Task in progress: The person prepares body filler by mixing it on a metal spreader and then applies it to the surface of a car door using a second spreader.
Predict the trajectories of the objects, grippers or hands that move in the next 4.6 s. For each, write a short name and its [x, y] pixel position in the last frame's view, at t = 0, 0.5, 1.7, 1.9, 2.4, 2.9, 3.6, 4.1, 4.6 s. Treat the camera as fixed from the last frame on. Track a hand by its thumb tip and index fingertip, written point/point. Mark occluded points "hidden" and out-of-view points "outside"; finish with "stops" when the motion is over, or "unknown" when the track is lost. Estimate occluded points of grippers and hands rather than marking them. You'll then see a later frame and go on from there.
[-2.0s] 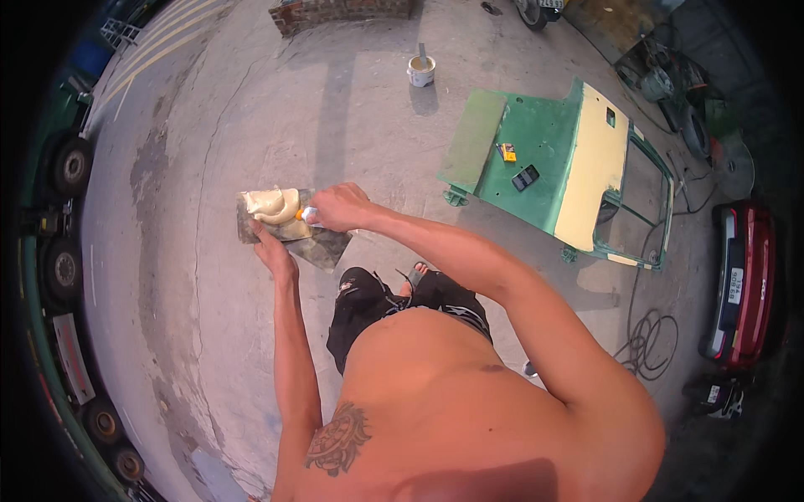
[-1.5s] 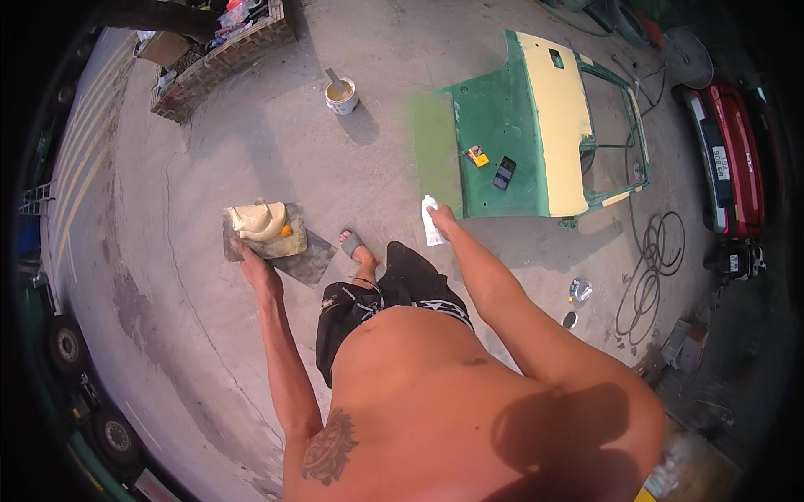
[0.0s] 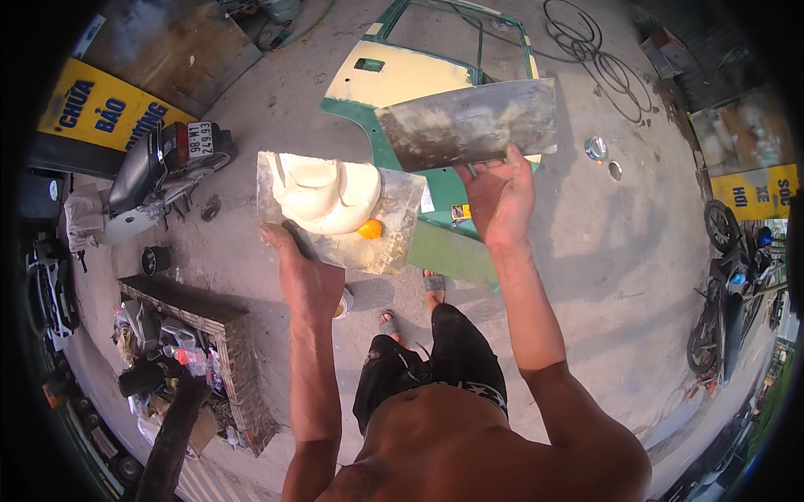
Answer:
metal spreader with cream body filler: [339, 211] [340, 285] [588, 465] [597, 471] [630, 452] [637, 482] [631, 450] [638, 467] [641, 499]
dark metal spreader: [467, 123] [477, 307] outside outside [653, 500] [655, 487] [638, 501] outside outside
left hand: [266, 222]/[308, 188] [321, 331]/[346, 260] [584, 480]/[595, 445] [579, 493]/[597, 448] [643, 453]/[659, 425] outside/[639, 466] [620, 469]/[637, 419] [653, 472]/[670, 438] outside/[642, 485]
right hand: [516, 147]/[487, 132] [495, 317]/[493, 280] outside outside outside/[645, 500] [662, 499]/[672, 484] outside outside outside/[663, 499]

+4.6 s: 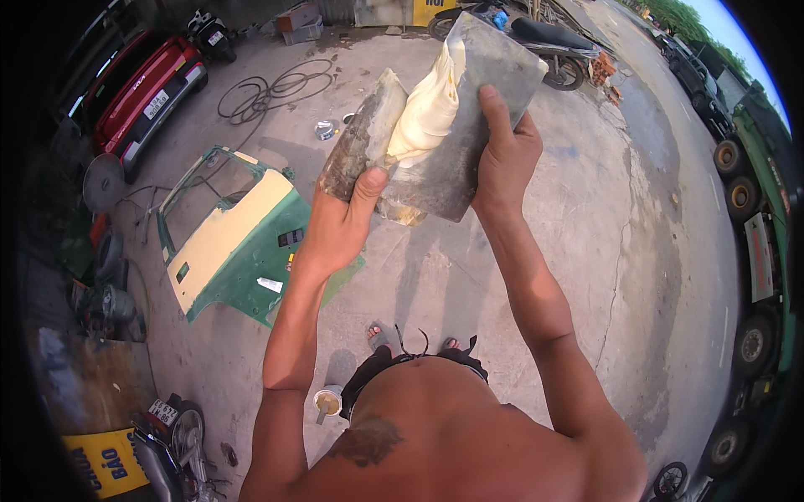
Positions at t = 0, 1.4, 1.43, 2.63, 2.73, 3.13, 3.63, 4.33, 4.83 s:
metal spreader with cream body filler: [368, 146] [308, 144] [311, 148] [369, 341] [383, 348] [332, 319] [421, 377] [336, 342] [297, 307]
dark metal spreader: [462, 119] [469, 144] [482, 161] [393, 387] [415, 394] [526, 362] [612, 332] [355, 384] [477, 319]
left hand: [374, 166]/[372, 146] [259, 167]/[276, 142] [263, 169]/[276, 145] [321, 378]/[350, 325] [325, 376]/[348, 324] [279, 357]/[297, 300] [381, 392]/[389, 330] [298, 384]/[308, 325] [247, 345]/[262, 286]
right hand: [492, 92]/[483, 91] [460, 168]/[451, 154] [484, 162]/[464, 152] [448, 393]/[439, 385] [464, 394]/[463, 390] [526, 366]/[511, 341] [656, 351]/[643, 305] [414, 390]/[403, 379] [490, 317]/[471, 296]

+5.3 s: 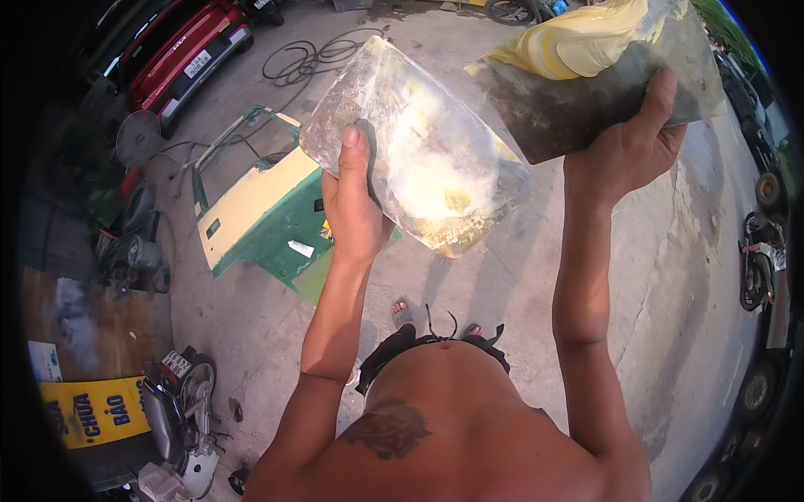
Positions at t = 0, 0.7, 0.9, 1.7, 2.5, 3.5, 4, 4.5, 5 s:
metal spreader with cream body filler: [415, 148] [345, 176] [404, 164] [499, 160] [355, 94] [418, 31] [365, 35] [348, 43] [337, 55]
dark metal spreader: [590, 78] [410, 152] [478, 43] [590, 73] [389, 68] outside outside outside [409, 50]
left hand: [357, 133]/[378, 111] [321, 188]/[365, 169] [361, 154]/[401, 168] [477, 154]/[460, 138] [322, 109]/[338, 103] [402, 17]/[391, 26] [345, 36]/[340, 42] [332, 50]/[336, 52] [331, 62]/[325, 69]
right hand: [644, 73]/[631, 58] [435, 154]/[440, 141] [512, 55]/[504, 40] [616, 63]/[597, 52] [404, 76]/[402, 66] outside [413, 10]/[411, 3] [384, 7]/outside [416, 16]/[408, 27]

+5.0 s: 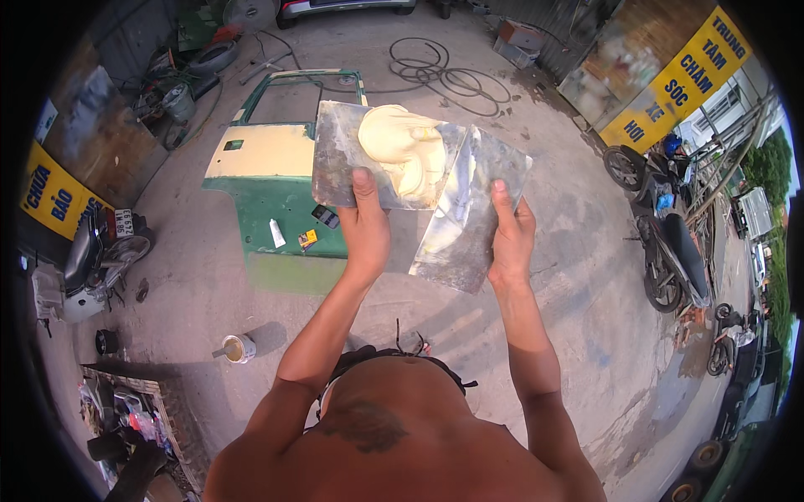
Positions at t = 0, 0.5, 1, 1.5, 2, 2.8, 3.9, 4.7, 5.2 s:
metal spreader with cream body filler: [387, 156] [433, 188] [392, 173] [397, 164] [480, 215] [395, 164] [439, 186] [418, 176] [434, 150]
dark metal spreader: [470, 210] [550, 149] [460, 154] [504, 180] [595, 170] [426, 173] [554, 139] [499, 111] [501, 191]
left hand: [363, 170]/[369, 154] [389, 157]/[400, 149] [336, 185]/[366, 182] [346, 138]/[377, 125] [468, 197]/[467, 179] [355, 182]/[373, 163] [398, 154]/[407, 144] [370, 165]/[386, 156] [435, 174]/[430, 147]
right hand: [513, 181]/[499, 176] [554, 167]/[544, 156] [464, 188]/[467, 165] [512, 190]/[519, 191] [633, 177]/[615, 163] [466, 197]/[477, 174] [568, 158]/[551, 147] [496, 150]/[506, 122] [548, 164]/[536, 155]

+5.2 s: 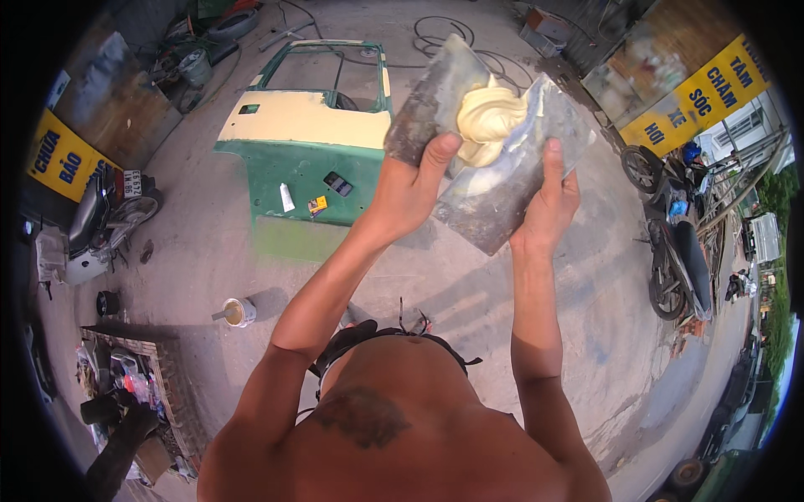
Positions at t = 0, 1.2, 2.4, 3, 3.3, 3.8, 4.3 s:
metal spreader with cream body filler: [450, 110] [463, 147] [428, 123] [455, 127] [477, 102] [488, 168] [452, 252]
dark metal spreader: [518, 163] [582, 74] [455, 142] [544, 116] [539, 181] [630, 134] [569, 216]
left hand: [449, 133]/[446, 109] [421, 114]/[444, 111] [407, 131]/[433, 130] [402, 86]/[432, 83] [464, 109]/[447, 91] [459, 134]/[448, 119] [407, 264]/[403, 221]
right hand: [569, 139]/[556, 130] [561, 111]/[570, 95] [494, 170]/[500, 147] [559, 153]/[559, 139] [584, 168]/[561, 160] [656, 155]/[628, 137] [615, 228]/[574, 220]

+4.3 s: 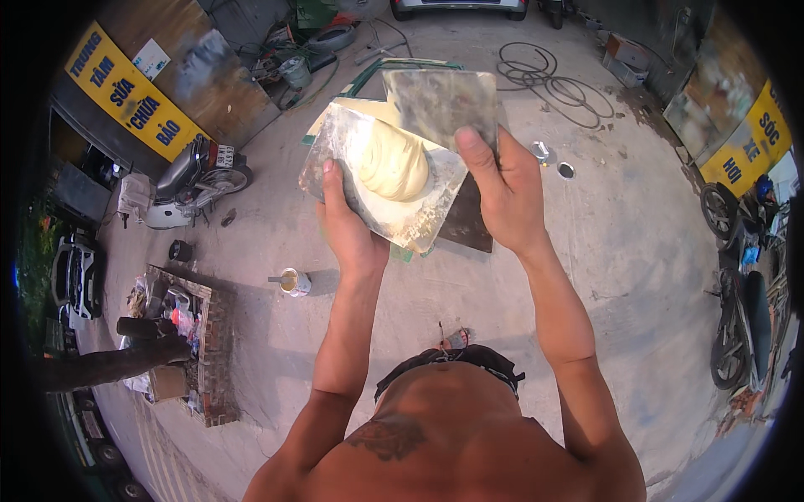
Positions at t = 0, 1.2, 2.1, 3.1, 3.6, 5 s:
metal spreader with cream body filler: [383, 176] [524, 211] [560, 70] [452, 14] outside [396, 1]
dark metal spreader: [446, 119] [645, 311] [623, 131] [527, 22] [480, 5] [382, 3]
left hand: [326, 166]/[347, 148] [494, 213]/[509, 194] [541, 63]/[552, 70] [442, 12]/[444, 16] outside/[441, 1] [403, 4]/outside
right hand: [501, 123]/[483, 138] [653, 308]/[646, 299] [627, 128]/[620, 129] [527, 18]/[524, 21] [480, 1]/[477, 5] [375, 0]/[377, 7]

